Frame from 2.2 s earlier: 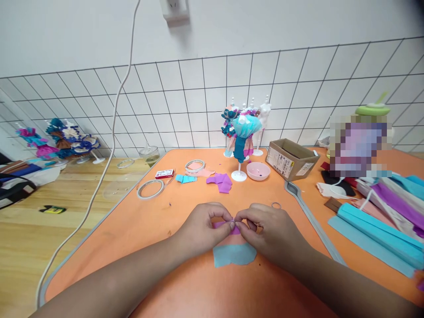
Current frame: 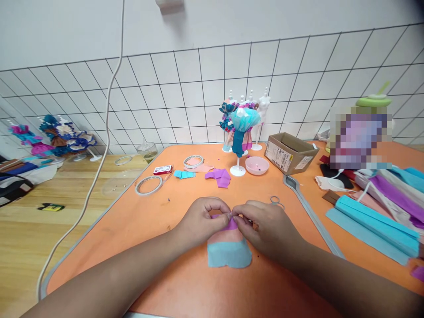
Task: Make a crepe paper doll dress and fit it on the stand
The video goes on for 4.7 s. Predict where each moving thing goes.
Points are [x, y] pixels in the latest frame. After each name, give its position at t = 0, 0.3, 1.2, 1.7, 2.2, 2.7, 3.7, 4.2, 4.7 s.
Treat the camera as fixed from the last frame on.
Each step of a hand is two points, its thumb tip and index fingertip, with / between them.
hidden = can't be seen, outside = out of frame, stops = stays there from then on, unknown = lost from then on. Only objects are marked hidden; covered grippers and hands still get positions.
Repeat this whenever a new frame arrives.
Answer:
striped crepe paper piece: [229, 240] [233, 233] [237, 239] [236, 236] [236, 237] [239, 236] [238, 239] [237, 227] [239, 218]
white tape backing strip: hidden [232, 210] hidden hidden [253, 211] [257, 207] [255, 208] [266, 186] hidden
left hand: [230, 217]/[233, 222] [230, 215]/[234, 218] [234, 214]/[237, 219] [231, 217]/[234, 220] [232, 217]/[237, 222] [235, 214]/[240, 217] [236, 218]/[238, 221] [228, 204]/[224, 211] [228, 204]/[235, 193]
right hand: [240, 217]/[236, 222] [242, 213]/[235, 215] [240, 212]/[234, 213] [241, 215]/[235, 217] [240, 217]/[238, 219] [240, 211]/[239, 214] [241, 216]/[240, 217] [272, 184]/[275, 186] [255, 180]/[248, 205]

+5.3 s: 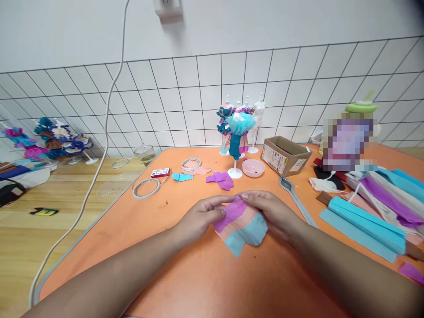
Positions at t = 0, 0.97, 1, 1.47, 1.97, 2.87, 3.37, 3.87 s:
striped crepe paper piece: [240, 223] [238, 227] [238, 227] [234, 234] [232, 242] [227, 250] [230, 248] [230, 242]
left hand: [227, 212]/[237, 199] [228, 214]/[238, 205] [228, 214]/[238, 205] [230, 216]/[237, 209] [228, 221]/[236, 218] [222, 228]/[227, 226] [226, 226]/[223, 219] [214, 219]/[213, 215]
right hand: [243, 197]/[234, 199] [243, 201]/[237, 197] [242, 202]/[237, 196] [266, 174]/[263, 178] [283, 131]/[283, 132] [229, 226]/[232, 223] [230, 224]/[234, 224] [234, 222]/[235, 221]

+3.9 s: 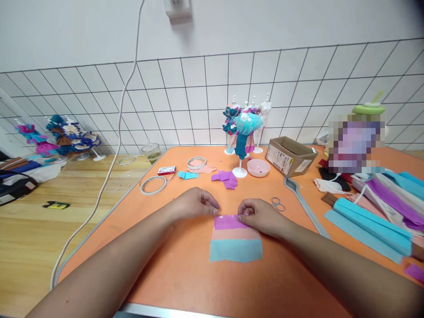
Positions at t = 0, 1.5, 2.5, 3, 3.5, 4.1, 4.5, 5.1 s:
striped crepe paper piece: [236, 238] [233, 236] [230, 227] [231, 228] [231, 228] [232, 229] [230, 226] [238, 233]
left hand: [221, 216]/[219, 212] [221, 213]/[221, 215] [219, 207]/[223, 211] [215, 207]/[221, 214] [214, 214]/[224, 215] [214, 213]/[225, 215] [222, 202]/[222, 205] [229, 201]/[233, 212]
right hand: [239, 219]/[240, 219] [245, 215]/[241, 212] [247, 213]/[241, 216] [250, 214]/[242, 216] [253, 218]/[250, 223] [263, 219]/[249, 221] unknown

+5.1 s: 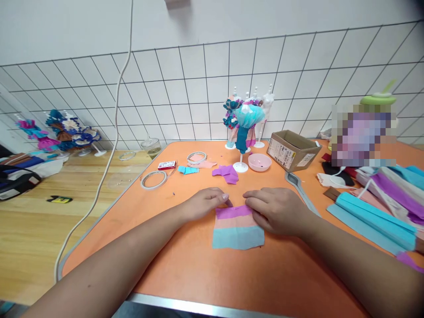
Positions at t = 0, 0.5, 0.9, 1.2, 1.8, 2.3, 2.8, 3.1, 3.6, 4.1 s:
white double-sided tape roll: [154, 180] [154, 180] [154, 180] [154, 180] [154, 180] [154, 180] [154, 180] [153, 179] [207, 177] [220, 185]
left hand: [229, 195]/[233, 206] [232, 205]/[228, 213] [232, 206]/[227, 215] [228, 200]/[225, 206] [232, 202]/[229, 210] [226, 198]/[223, 202] [188, 178]/[182, 174] [168, 179]/[163, 181] [198, 170]/[200, 176] [216, 184]/[211, 191]
right hand: [257, 207]/[251, 208] [260, 203]/[252, 203] [242, 212]/[242, 218] [244, 209]/[245, 215] [240, 210]/[240, 215] [243, 208]/[241, 213] [247, 204]/[241, 208] [251, 198]/[242, 190] [252, 193]/[245, 179] [263, 182]/[261, 176]

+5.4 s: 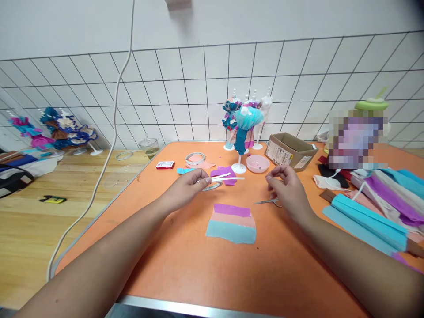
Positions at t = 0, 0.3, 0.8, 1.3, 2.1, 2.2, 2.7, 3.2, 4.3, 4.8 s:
striped crepe paper piece: [231, 223] [231, 223] [231, 223] [231, 223] [231, 223] [231, 223] [238, 235] stops
white double-sided tape roll: [208, 183] [218, 193] [221, 200] [222, 202] [185, 184] [182, 185] stops
short white tape strip: hidden hidden hidden [242, 206] [246, 198] [247, 196] [237, 209] [227, 213] stops
left hand: [213, 180]/[207, 188] [224, 193]/[217, 198] [229, 203]/[225, 206] [232, 203]/[226, 206] [194, 190]/[187, 187] [199, 188]/[190, 184] [225, 216]/[226, 208] [221, 200]/[215, 205] [228, 210]/[219, 207] [226, 213]/[217, 209]
right hand: [266, 178]/[270, 173] [248, 194]/[239, 190] [237, 207]/[234, 209] [239, 206]/[241, 211] [246, 199]/[238, 199] [248, 198]/[241, 197] [244, 209]/[247, 202] [233, 210]/[233, 204] [233, 211]/[234, 208] [233, 212]/[234, 211]

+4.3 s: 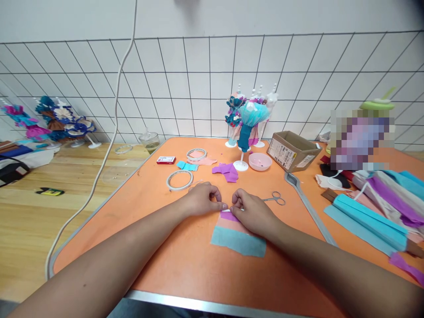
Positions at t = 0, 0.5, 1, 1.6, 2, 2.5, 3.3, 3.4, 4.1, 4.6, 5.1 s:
striped crepe paper piece: [238, 233] [238, 233] [238, 232] [235, 235] [234, 236] [233, 233] [235, 232] [236, 232] [235, 229] [234, 229] [233, 225]
short white tape strip: [227, 210] [228, 209] [235, 211] [236, 213] [235, 214] [235, 213] [242, 214] [244, 213] [238, 211] [232, 210] [234, 205]
left hand: [230, 206]/[220, 203] [228, 210]/[218, 205] [228, 210]/[216, 204] [226, 210]/[215, 205] [223, 209]/[229, 203] [222, 206]/[231, 210] [226, 217]/[239, 214] [234, 220]/[241, 215] [232, 220]/[239, 214] [230, 212]/[226, 205] [233, 208]/[229, 209]
right hand: [234, 207]/[235, 205] [234, 208]/[236, 207] [250, 209]/[247, 210] [252, 216]/[253, 216] [253, 218]/[250, 214] [254, 218]/[251, 216] [251, 213]/[252, 214] [252, 210]/[254, 211] [244, 208]/[249, 208] [240, 207]/[239, 205] [242, 209]/[243, 207]

